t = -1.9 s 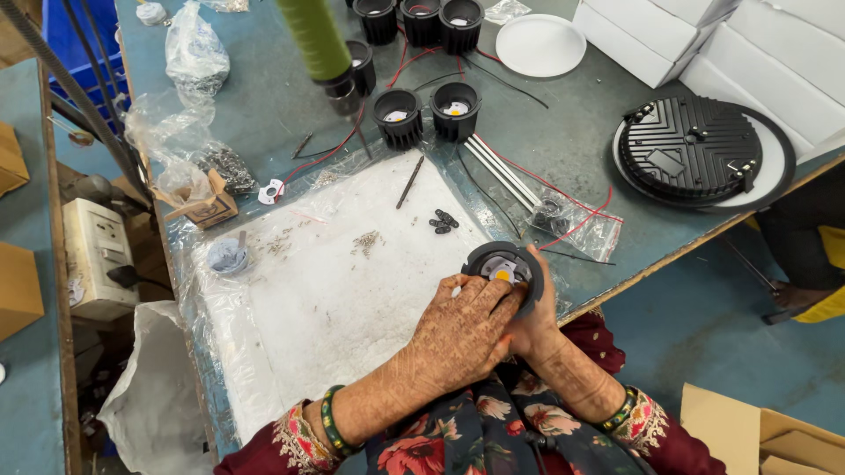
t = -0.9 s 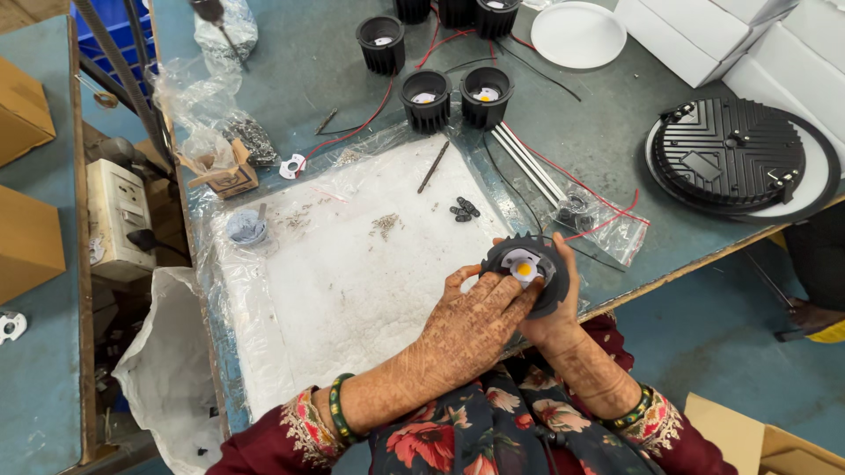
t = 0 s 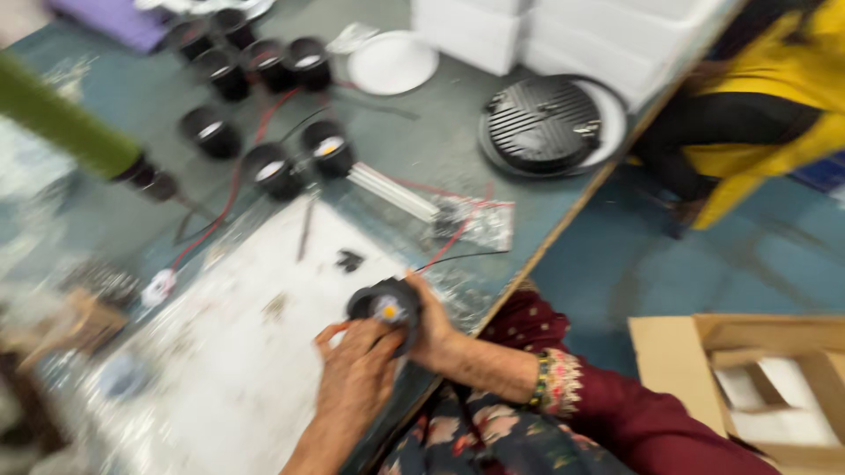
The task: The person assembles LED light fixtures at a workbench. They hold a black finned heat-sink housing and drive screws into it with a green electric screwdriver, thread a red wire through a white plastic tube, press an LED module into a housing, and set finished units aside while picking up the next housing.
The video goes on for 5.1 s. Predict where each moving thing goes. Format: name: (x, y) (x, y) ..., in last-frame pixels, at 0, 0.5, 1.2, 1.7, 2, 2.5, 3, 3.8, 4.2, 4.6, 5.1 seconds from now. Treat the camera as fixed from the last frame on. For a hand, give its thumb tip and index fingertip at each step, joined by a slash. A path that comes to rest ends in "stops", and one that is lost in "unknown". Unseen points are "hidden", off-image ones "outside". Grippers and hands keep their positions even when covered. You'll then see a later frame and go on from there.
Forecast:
black finned heat-sink housing: (385, 314) (404, 306) (381, 293) (362, 336) (364, 355) stops
white plastic tube: hidden hidden hidden hidden hidden hidden hidden (240, 308) (249, 337) (256, 338) (222, 354)
red wire: (453, 240) (467, 229) (475, 230) (449, 340) (406, 252) (503, 305) (493, 283) (483, 314) (439, 410) (467, 296) (413, 345)
clear bag of black parts: (473, 224) (473, 224) (473, 224) (473, 224) (473, 224) (473, 224) (472, 221) (441, 197) stops
left hand: (390, 359)/(403, 333) (410, 352)/(417, 325) (376, 344)/(378, 320) (375, 376)/(364, 378) (317, 335)/(310, 326) (405, 188)/(409, 183) (396, 187)/(401, 177) (249, 313)/(254, 298) (253, 340)/(260, 327) (264, 345)/(274, 328) (227, 363)/(237, 340)
right hand: (413, 272)/(377, 294) (432, 257)/(388, 288) (423, 253)/(383, 270) (382, 287)/(383, 287) (390, 302)/(388, 294) (464, 331)/(451, 329) (523, 260)/(497, 254) (524, 265)/(490, 266) (430, 367)/(411, 315) (445, 322)/(431, 315) (407, 351)/(411, 346)

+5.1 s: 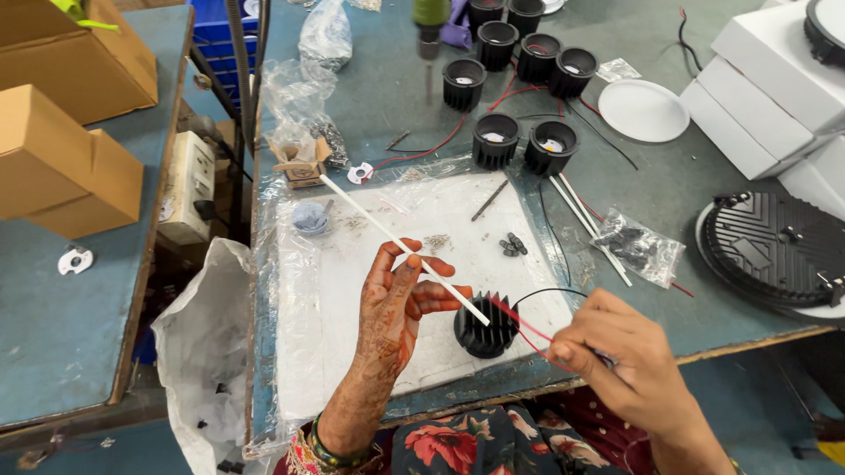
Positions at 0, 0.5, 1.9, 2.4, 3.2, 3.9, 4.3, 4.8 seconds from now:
white plastic tube: (404, 249) (395, 250) (380, 275) (386, 282) (275, 217) (368, 229) (390, 259) (389, 251)
red wire: (561, 350) (544, 355) (546, 381) (548, 395) (533, 286) (536, 282) stops
left hand: (407, 258)/(415, 247) (396, 257)/(403, 245) (488, 304)/(493, 293) (497, 317)/(503, 306) (514, 251)/(519, 235) (480, 261)/(481, 246) (471, 271)/(488, 263) (467, 269)/(482, 261)
right hand: (560, 350)/(562, 349) (554, 365)/(555, 358) (538, 320)/(545, 291) (537, 331)/(551, 302) (533, 309)/(510, 297) (544, 304)/(538, 293) (550, 295)/(545, 290) (549, 296)/(545, 294)

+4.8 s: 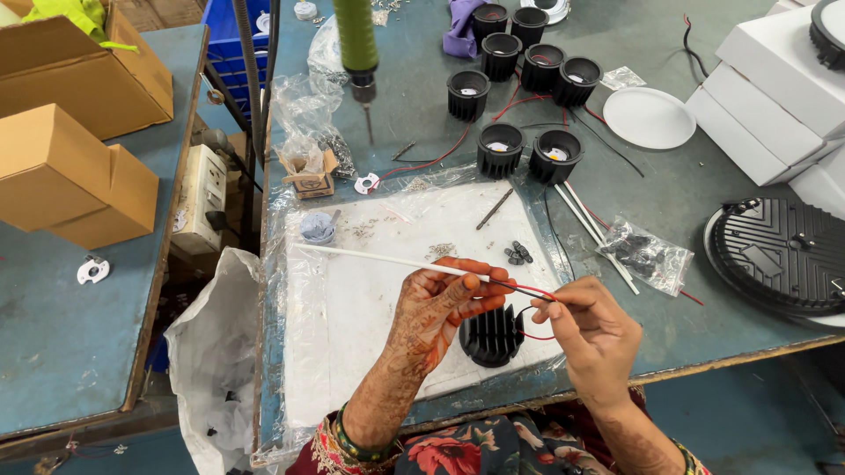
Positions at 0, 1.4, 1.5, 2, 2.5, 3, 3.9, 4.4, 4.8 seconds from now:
white plastic tube: (393, 260) (520, 173) (570, 191) (584, 249) (597, 288) (574, 264) (547, 286) (541, 295) (531, 281)
red wire: (544, 294) hidden hidden (638, 158) (707, 216) (650, 161) (635, 203) (617, 214) (555, 168)
left hand: (471, 278)/(486, 269) (552, 290)/(552, 277) (544, 295)/(542, 282) (538, 312)/(533, 301) (524, 326)/(525, 314) (504, 315)/(518, 299) (507, 312)/(522, 279) (511, 296)/(520, 264) (527, 271)/(536, 236)
right hand: (554, 305)/(550, 302) (522, 305)/(518, 304) (524, 303)/(518, 298) (518, 324)/(521, 311) (549, 311)/(548, 296) (536, 301)/(540, 291) (521, 308)/(521, 297) (509, 318)/(531, 307) (520, 318)/(519, 302)

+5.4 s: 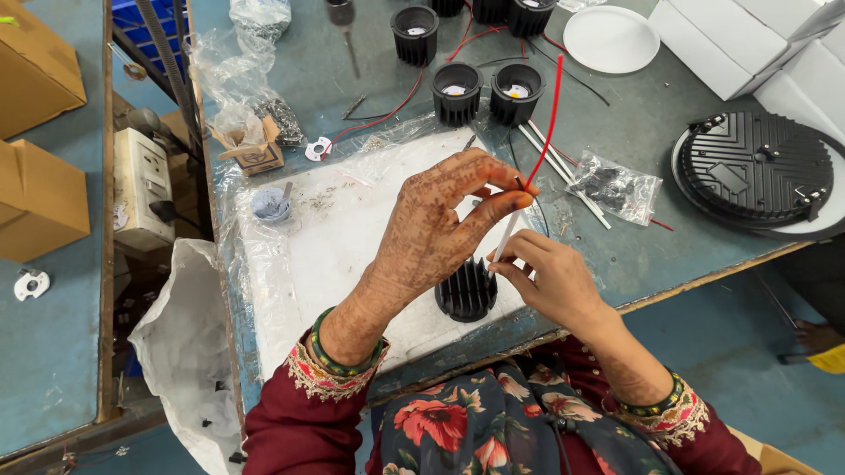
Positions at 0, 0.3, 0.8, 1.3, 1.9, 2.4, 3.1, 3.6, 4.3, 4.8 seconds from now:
black finned heat-sink housing: (465, 290) (465, 290) (465, 290) (465, 290) (465, 290) (465, 290) (457, 288) (462, 288) (612, 268) (581, 267)
white plastic tube: (507, 235) (506, 235) (505, 235) (503, 239) (502, 238) (444, 240) (405, 262) (393, 264) (604, 152) (558, 181)
red wire: (552, 121) (550, 125) (535, 123) (537, 141) (540, 127) (383, 123) (300, 216) (275, 226) (603, 42) (541, 102)
left hand: (523, 204)/(522, 185) (517, 206)/(517, 186) (512, 204)/(511, 186) (508, 214)/(508, 194) (514, 206)/(511, 186) (420, 206)/(421, 211) (327, 236)/(335, 235) (313, 244)/(322, 243) (532, 295)/(538, 250) (570, 313)/(573, 258)
right hand: (494, 268)/(504, 260) (485, 265)/(509, 261) (486, 270)/(498, 262) (478, 272)/(504, 267) (485, 280)/(492, 252) (464, 316)/(482, 253) (460, 320)/(458, 274) (457, 319)/(464, 274) (661, 266)/(594, 236) (611, 259)/(578, 249)

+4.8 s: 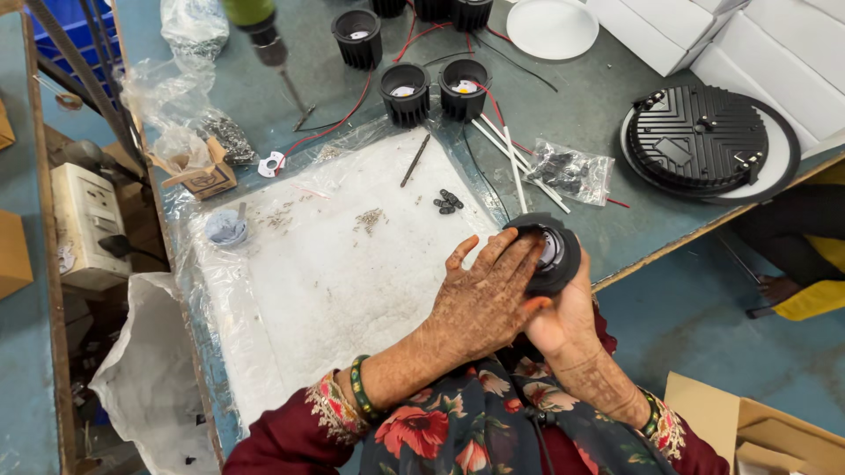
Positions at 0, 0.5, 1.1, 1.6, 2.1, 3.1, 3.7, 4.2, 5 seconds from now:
black finned heat-sink housing: (544, 255) (535, 245) (529, 259) (517, 263) (489, 271) (451, 284) (454, 283) (450, 285) (420, 260)
white plastic tube: (515, 172) (503, 162) (485, 175) (463, 183) (478, 187) (442, 239) (443, 243) (443, 232) (409, 211)
red wire: (488, 95) (476, 85) (447, 105) (416, 123) (433, 110) (423, 128) (417, 154) (446, 142) (401, 115)
left hand: (538, 301)/(534, 247) (541, 279)/(533, 235) (521, 299)/(534, 259) (511, 305)/(517, 275) (435, 254)/(435, 229) (450, 253)/(463, 243) (443, 242)/(444, 238) (445, 198)/(445, 191) (378, 290)/(382, 278)
right hand: (574, 242)/(541, 236) (566, 235)/(532, 232) (556, 242)/(522, 243) (544, 242)/(508, 244) (477, 288)/(525, 251) (461, 311)/(453, 284) (459, 317)/(446, 279) (455, 317)/(447, 281) (422, 292)/(416, 256)

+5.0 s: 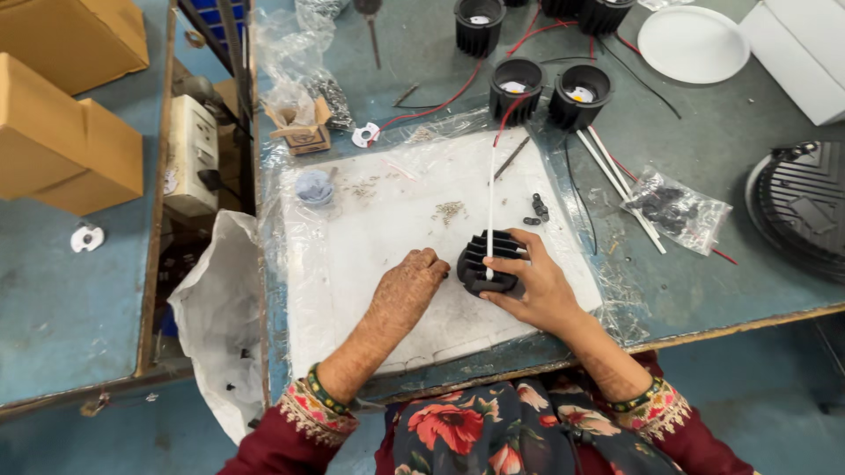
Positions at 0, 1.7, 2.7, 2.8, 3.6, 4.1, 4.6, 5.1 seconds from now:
white plastic tube: (491, 211) (509, 214) (513, 235) stops
green electric screwdriver: (368, 8) outside (635, 105) (623, 108) (616, 114) (628, 105) (660, 82) (636, 93)
left hand: (437, 280)/(444, 269) (489, 276)/(502, 271) (495, 289)/(505, 282) (493, 291)/(506, 283) (498, 291)/(509, 281) (490, 285)/(506, 278) (497, 286)/(508, 279) (498, 289)/(510, 280)
right hand: (483, 295)/(488, 258) outside (624, 132)/(553, 106) (615, 132)/(546, 103) (608, 140)/(540, 114) (625, 129)/(553, 105) (648, 115)/(574, 91) (626, 120)/(562, 101)

